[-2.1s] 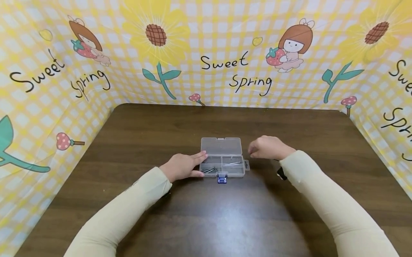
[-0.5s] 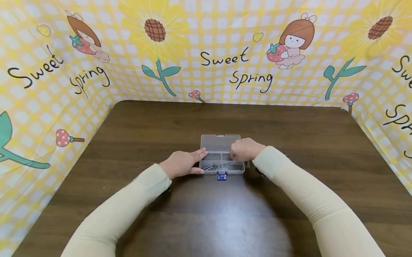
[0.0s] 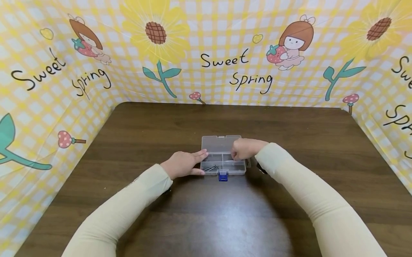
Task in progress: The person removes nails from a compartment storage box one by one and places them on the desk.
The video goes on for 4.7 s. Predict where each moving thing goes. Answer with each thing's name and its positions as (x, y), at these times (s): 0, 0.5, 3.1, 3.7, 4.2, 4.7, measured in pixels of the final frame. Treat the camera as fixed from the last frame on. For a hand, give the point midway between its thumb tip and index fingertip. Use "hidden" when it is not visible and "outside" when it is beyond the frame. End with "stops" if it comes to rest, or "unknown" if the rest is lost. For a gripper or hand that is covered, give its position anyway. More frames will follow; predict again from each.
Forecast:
long silver nail: hidden (231, 158) hidden (279, 162) stops

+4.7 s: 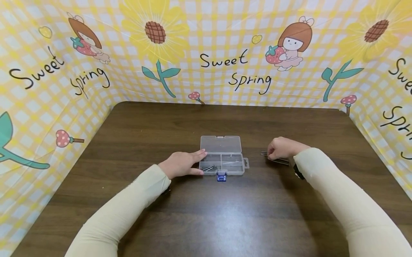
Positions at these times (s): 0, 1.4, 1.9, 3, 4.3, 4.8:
long silver nail: hidden hidden hidden hidden (234, 153) (270, 150)
right hand: (261, 157) (223, 157) (223, 160) (225, 156) (235, 153) (268, 149)

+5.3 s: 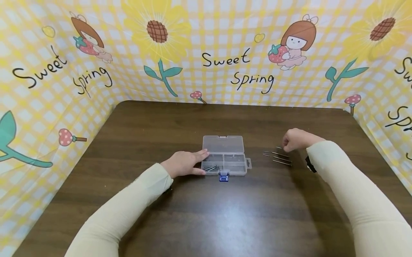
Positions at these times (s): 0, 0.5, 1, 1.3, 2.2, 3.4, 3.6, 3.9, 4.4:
right hand: (277, 149) (276, 151) (276, 151) (276, 150) (274, 150) (224, 151) (215, 156) (209, 162) (209, 168)

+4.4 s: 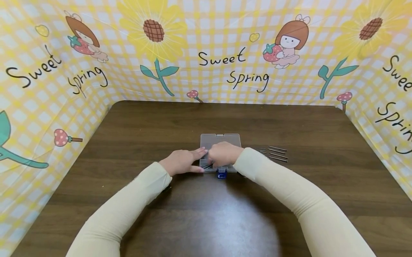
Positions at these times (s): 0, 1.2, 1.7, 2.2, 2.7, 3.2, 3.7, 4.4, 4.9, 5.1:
silver nail: hidden (215, 161) (248, 151) (285, 144) (296, 150) (296, 152) stops
right hand: (207, 166) (215, 160) (246, 151) (281, 145) (293, 152) (293, 154) (284, 152) (213, 159) (209, 165) (209, 166)

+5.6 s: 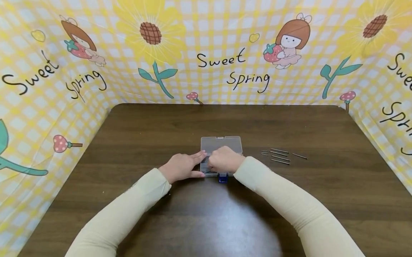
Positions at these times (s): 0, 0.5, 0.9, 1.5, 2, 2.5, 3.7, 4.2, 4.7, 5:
silver nail: hidden hidden (209, 168) (256, 158) (291, 155) (301, 158) stops
right hand: (207, 167) (207, 168) (209, 167) (253, 159) (286, 157) (297, 161) (294, 161) (264, 152) (216, 160) (209, 168)

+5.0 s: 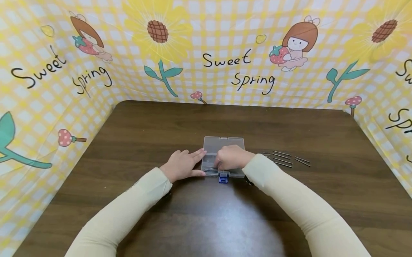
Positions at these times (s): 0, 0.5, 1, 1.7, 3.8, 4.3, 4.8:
right hand: (211, 168) (210, 170) (210, 171) (208, 172) (298, 162) unknown

